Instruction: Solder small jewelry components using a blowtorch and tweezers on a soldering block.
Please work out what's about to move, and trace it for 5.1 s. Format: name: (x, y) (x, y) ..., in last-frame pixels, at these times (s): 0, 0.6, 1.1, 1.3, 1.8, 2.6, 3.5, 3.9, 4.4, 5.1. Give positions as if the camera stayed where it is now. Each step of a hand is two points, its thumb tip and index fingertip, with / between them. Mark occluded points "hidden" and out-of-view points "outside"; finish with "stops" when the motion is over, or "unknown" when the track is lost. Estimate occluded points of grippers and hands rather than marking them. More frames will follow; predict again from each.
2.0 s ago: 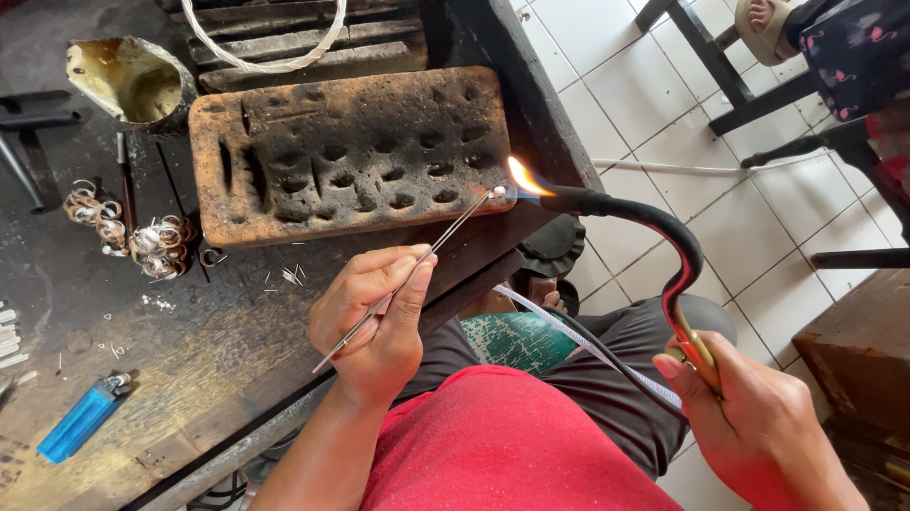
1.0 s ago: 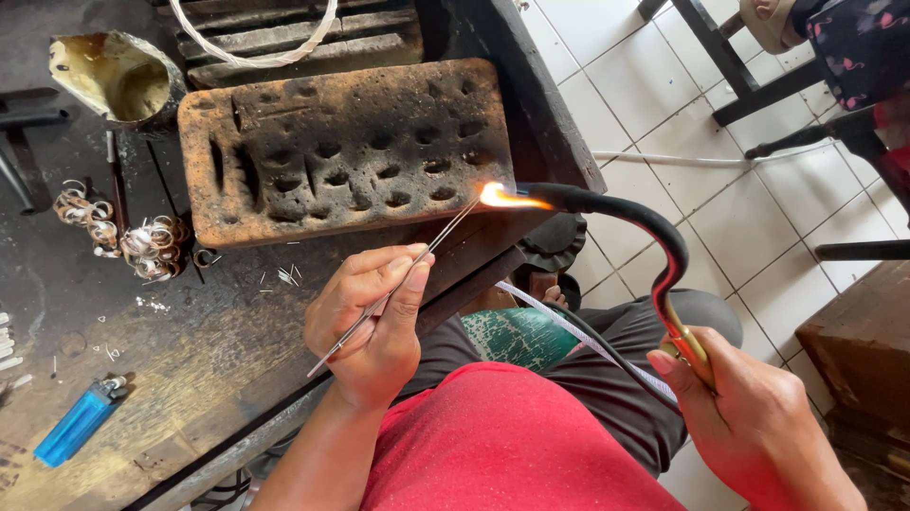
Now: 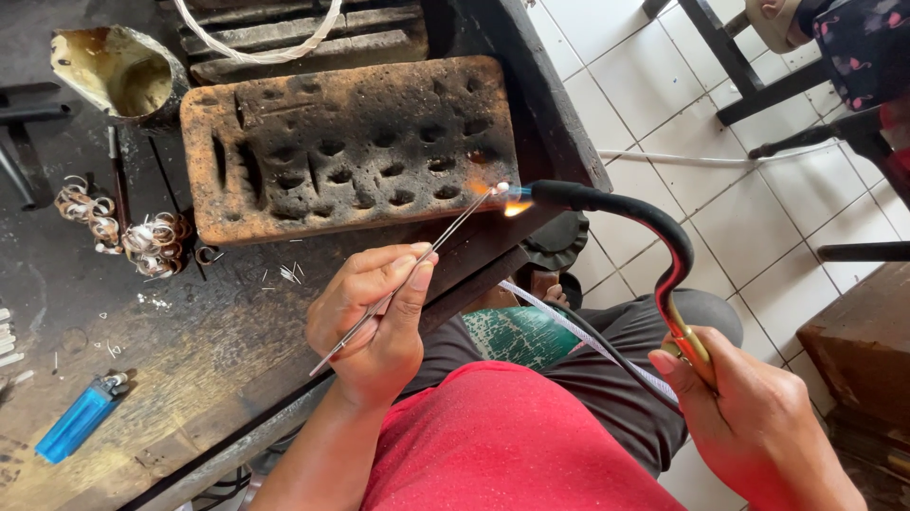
curved-neck blowtorch: (680, 246) (690, 243) (701, 242) (714, 244) (676, 250) (693, 244) (719, 240) (677, 251) stops
right hand: (668, 367)/(687, 378) (673, 365)/(699, 383) (678, 367)/(694, 375) (682, 367)/(702, 382) (664, 369)/(680, 375) (668, 368)/(700, 393) (675, 366)/(692, 378) (658, 366)/(695, 397) stops

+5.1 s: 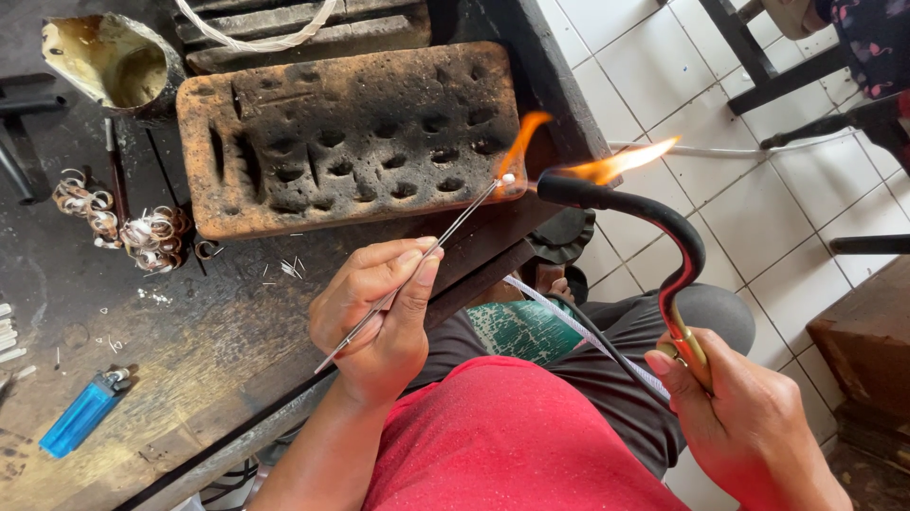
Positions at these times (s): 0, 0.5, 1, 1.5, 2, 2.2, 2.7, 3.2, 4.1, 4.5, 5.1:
curved-neck blowtorch: (691, 243) (741, 244) (704, 244) (699, 246) (706, 247) (703, 246) (700, 246) (696, 245) (803, 238) stops
right hand: (663, 363)/(704, 392) (671, 365)/(672, 361) (662, 365)/(667, 370) (662, 366)/(670, 378) (662, 368)/(672, 375) (663, 367)/(673, 379) (661, 367)/(675, 380) (661, 366)/(670, 379) (688, 359)/(692, 375) stops

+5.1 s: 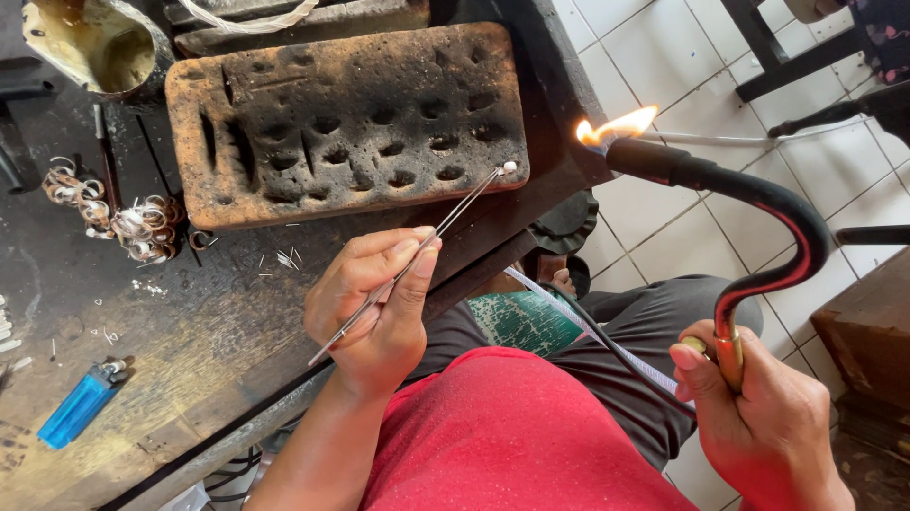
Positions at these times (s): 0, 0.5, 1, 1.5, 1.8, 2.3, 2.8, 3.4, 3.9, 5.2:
long silver tweezers: (402, 270) (399, 269) (406, 267) (370, 242) (340, 208) (380, 250) (365, 229) (282, 209) (205, 234) outside
curved-neck blowtorch: (810, 230) (815, 228) (819, 227) (811, 228) (795, 219) (776, 204) (772, 194) (677, 140) (664, 123) (666, 145)
small silver hoop: (509, 166) (509, 166) (513, 167) (495, 160) (477, 152) (482, 151) (482, 148) (431, 148) (353, 161) (8, 280)
left hand: (431, 251)/(414, 258) (430, 258)/(410, 255) (433, 247)/(419, 255) (401, 223)/(388, 224) (374, 188)/(363, 192) (423, 223)/(405, 226) (411, 202)/(397, 200) (307, 193)/(304, 201) (227, 214)/(229, 226) outside
right hand: (691, 352)/(700, 375) (694, 349)/(706, 374) (692, 350)/(695, 359) (690, 350)/(697, 369) (684, 344)/(687, 361) (676, 331)/(679, 346) (675, 325)/(676, 340) (635, 289)/(635, 304) (610, 286)/(614, 297) (627, 201)/(622, 214)

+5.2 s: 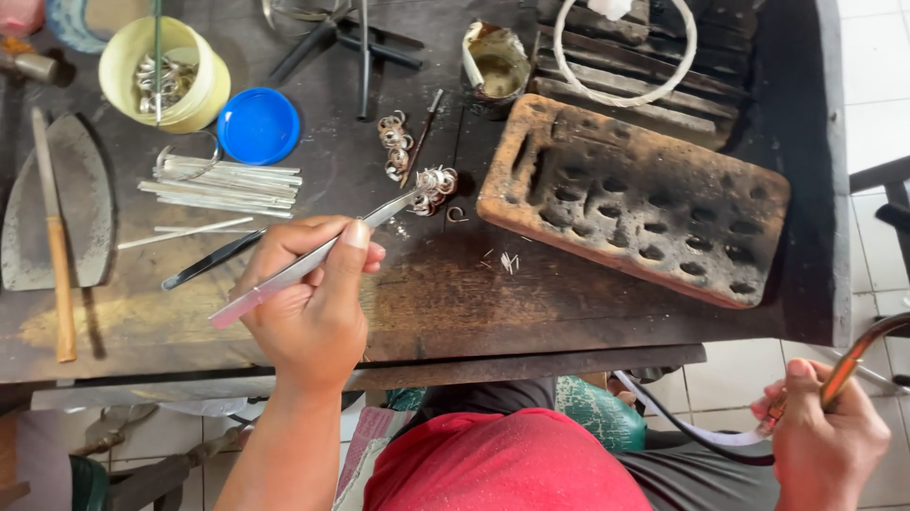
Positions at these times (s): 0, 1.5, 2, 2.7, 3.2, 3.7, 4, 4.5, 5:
long silver tweezers: (316, 257) (301, 254) (347, 192) (349, 144) stops
left hand: (353, 229)/(353, 236) (319, 237)/(316, 233) (316, 171)/(328, 183) (395, 309)/(392, 294) (439, 345)/(431, 340) (431, 338)/(427, 333) (429, 339)/(423, 342) (425, 337)/(417, 337) (348, 328)/(342, 318)
right hand: (801, 363)/(789, 372) (648, 373)/(658, 381) (638, 399)/(647, 383) (619, 414)/(612, 406) (494, 354)/(491, 346) (445, 319)/(448, 305) (452, 323)/(454, 309) (454, 337)/(448, 325) (458, 343)/(452, 332)

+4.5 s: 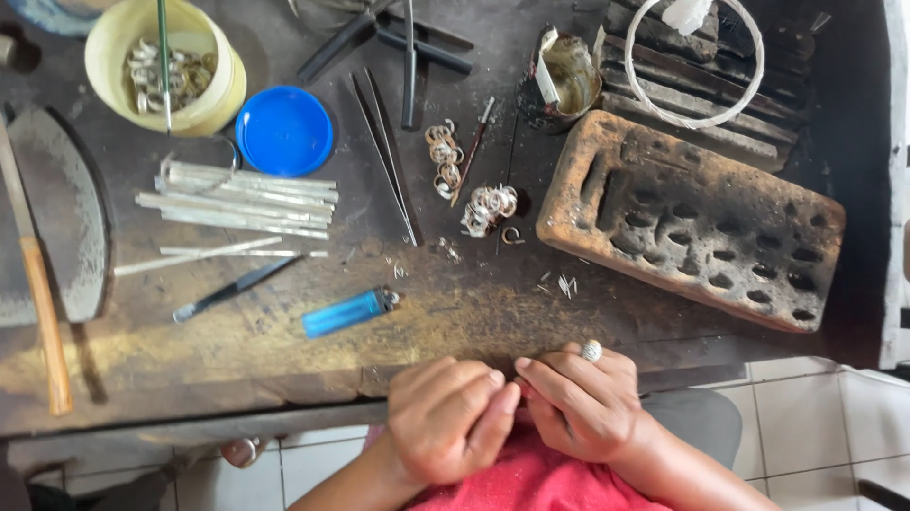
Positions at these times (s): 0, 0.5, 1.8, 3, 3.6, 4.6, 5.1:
small tarnished silver hoop: hidden hidden hidden hidden (558, 318) (555, 333) (554, 337)
left hand: (516, 389)/(500, 384) (429, 380)/(420, 368) (444, 157)/(431, 154) (491, 188)/(495, 188) (550, 328)/(555, 314) (559, 353)/(565, 326) (559, 352)/(565, 326)
right hand: (531, 379)/(521, 365) (535, 385)/(524, 372) (540, 388)/(534, 375) (543, 389)/(540, 378) (588, 346)/(581, 327) (576, 349)/(567, 334) (573, 349)/(565, 332)

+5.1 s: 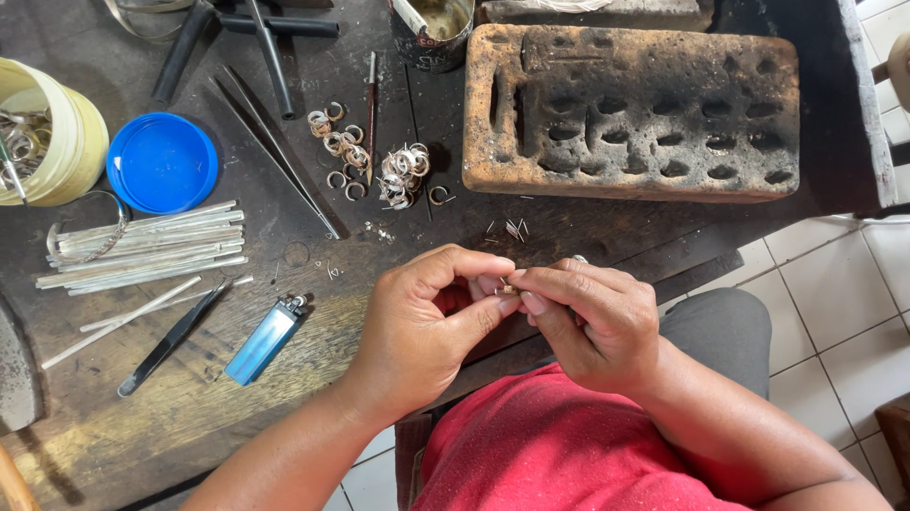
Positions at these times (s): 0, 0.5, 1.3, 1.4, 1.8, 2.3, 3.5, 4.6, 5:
small tarnished silver hoop: (506, 288) (526, 297) (521, 297) (521, 295) (516, 283) (563, 267) (591, 171) stops
left hand: (518, 302)/(514, 273) (531, 315)/(530, 275) (521, 301)/(519, 292) (520, 302)/(520, 291) (510, 293)/(510, 282) (522, 306)/(517, 273) (531, 313)/(528, 298) stops
right hand: (529, 294)/(516, 279) (546, 290)/(531, 286) (542, 291)/(532, 288) (546, 290)/(532, 289) (534, 286)/(525, 275) (588, 267)/(581, 262) (613, 162)/(607, 164) (608, 168)/(603, 169) (610, 170)/(600, 168)

